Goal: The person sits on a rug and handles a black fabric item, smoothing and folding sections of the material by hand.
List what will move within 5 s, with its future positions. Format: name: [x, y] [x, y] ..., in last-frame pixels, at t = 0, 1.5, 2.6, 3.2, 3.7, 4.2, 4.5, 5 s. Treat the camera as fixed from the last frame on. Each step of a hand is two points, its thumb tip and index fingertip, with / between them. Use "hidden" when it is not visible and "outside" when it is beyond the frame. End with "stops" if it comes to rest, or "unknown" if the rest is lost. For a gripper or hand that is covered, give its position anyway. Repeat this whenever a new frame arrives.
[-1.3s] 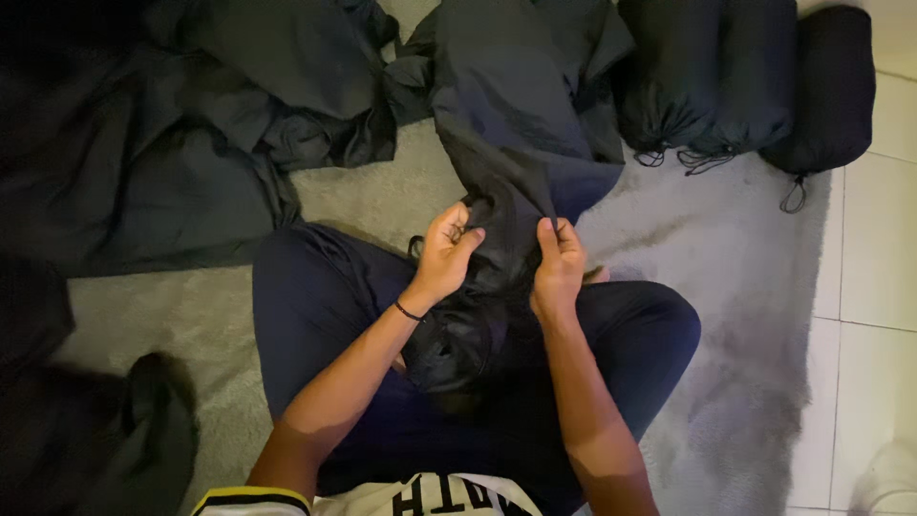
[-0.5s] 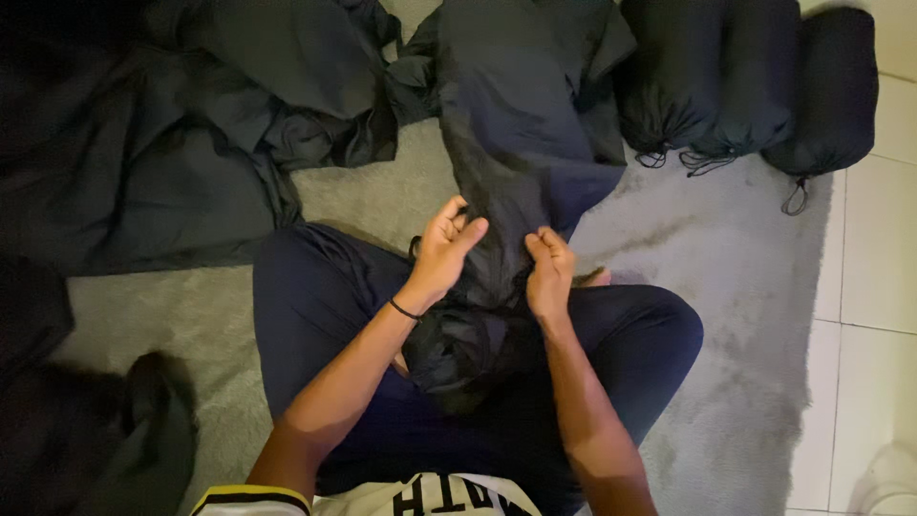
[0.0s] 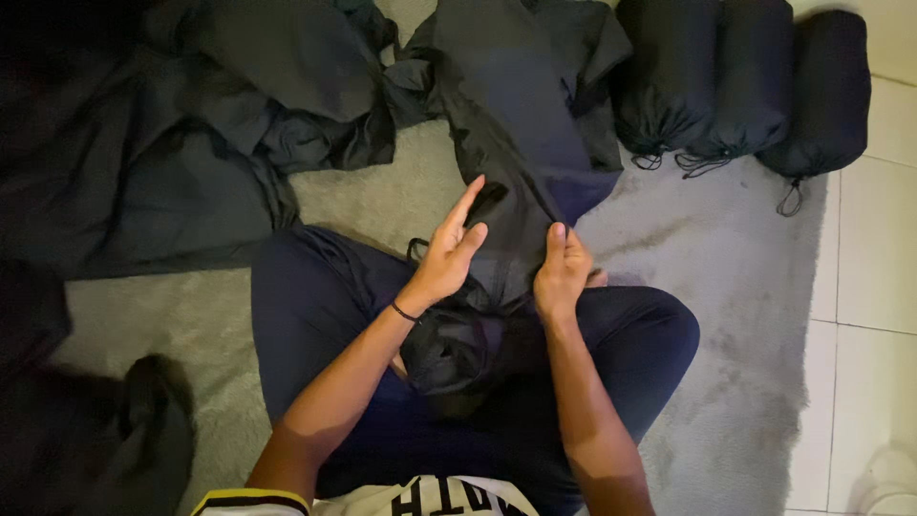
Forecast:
left hand: [479, 224]/[475, 179] [465, 218]/[461, 230] [468, 213]/[457, 195] [480, 244]/[484, 234] [468, 222]/[472, 228] [495, 254]/[503, 243] [482, 234]/[483, 256] [458, 217]/[464, 244]
right hand: [568, 229]/[553, 251] [545, 232]/[533, 257] [521, 241]/[516, 269] [537, 239]/[537, 249] [544, 239]/[541, 258] [551, 224]/[550, 248] [544, 227]/[541, 254] [548, 231]/[541, 264]

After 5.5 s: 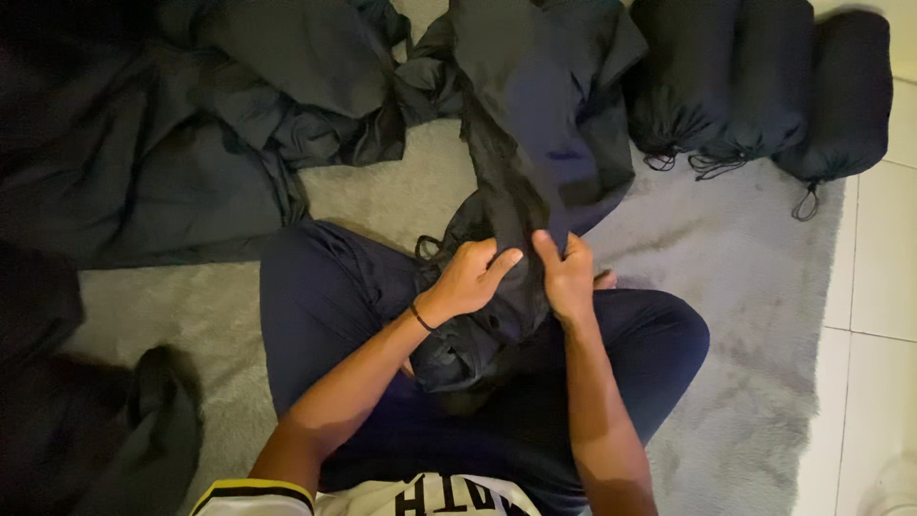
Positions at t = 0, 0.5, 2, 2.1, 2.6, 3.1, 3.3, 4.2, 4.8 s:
left hand: [513, 252]/[503, 270] [480, 224]/[494, 242] [490, 226]/[489, 247] [490, 224]/[487, 244] [458, 197]/[464, 208] [486, 228]/[485, 232] [525, 260]/[512, 259] [456, 199]/[473, 214] [486, 230]/[494, 247]
right hand: [538, 233]/[542, 254] [546, 227]/[548, 262] [555, 221]/[550, 254] [551, 226]/[546, 256] [536, 237]/[536, 260] [575, 225]/[565, 222] [538, 234]/[537, 229] [500, 245]/[512, 277] [530, 236]/[526, 235]

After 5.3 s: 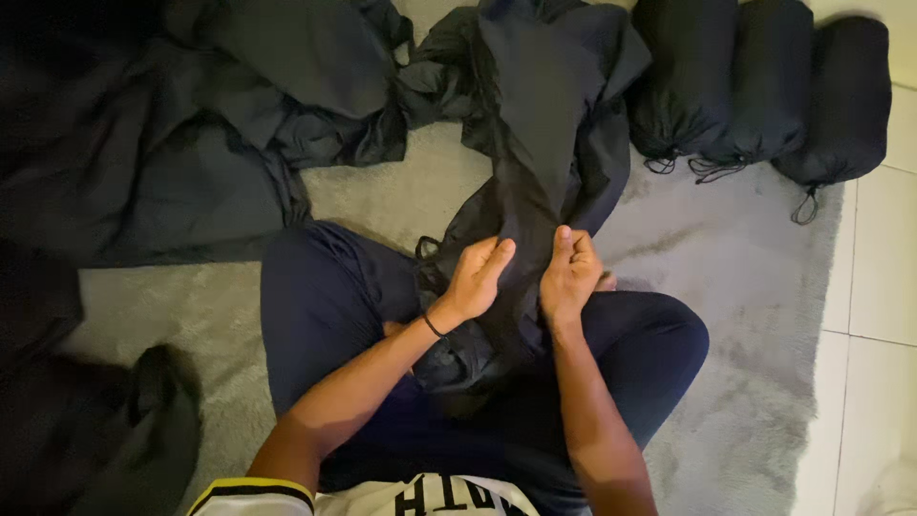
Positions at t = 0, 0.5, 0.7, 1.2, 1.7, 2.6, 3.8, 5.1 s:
left hand: [508, 240]/[501, 270] [496, 232]/[488, 264] [486, 221]/[480, 255] [479, 218]/[488, 238] [483, 229]/[489, 234] [465, 198]/[472, 215] [466, 197]/[476, 212] [478, 214]/[489, 218]
right hand: [569, 227]/[554, 252] [531, 236]/[520, 264] [538, 236]/[532, 268] [521, 242]/[527, 276] [550, 233]/[535, 246] [521, 240]/[521, 268] [507, 247]/[505, 253] [514, 246]/[548, 219]

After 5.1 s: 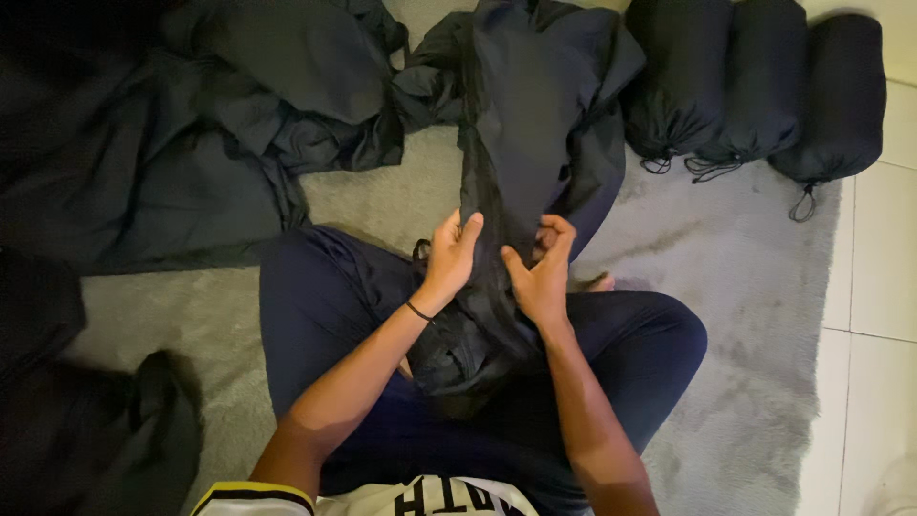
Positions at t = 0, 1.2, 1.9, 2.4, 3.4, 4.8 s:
left hand: [474, 217]/[485, 221] [478, 218]/[488, 217] [503, 242]/[506, 257] [481, 216]/[473, 241] [499, 248]/[509, 251] [473, 224]/[482, 232]
right hand: [510, 248]/[543, 221] [495, 251]/[503, 264] [528, 232]/[519, 254] [497, 253]/[503, 274] [535, 234]/[526, 260] [507, 243]/[503, 260]

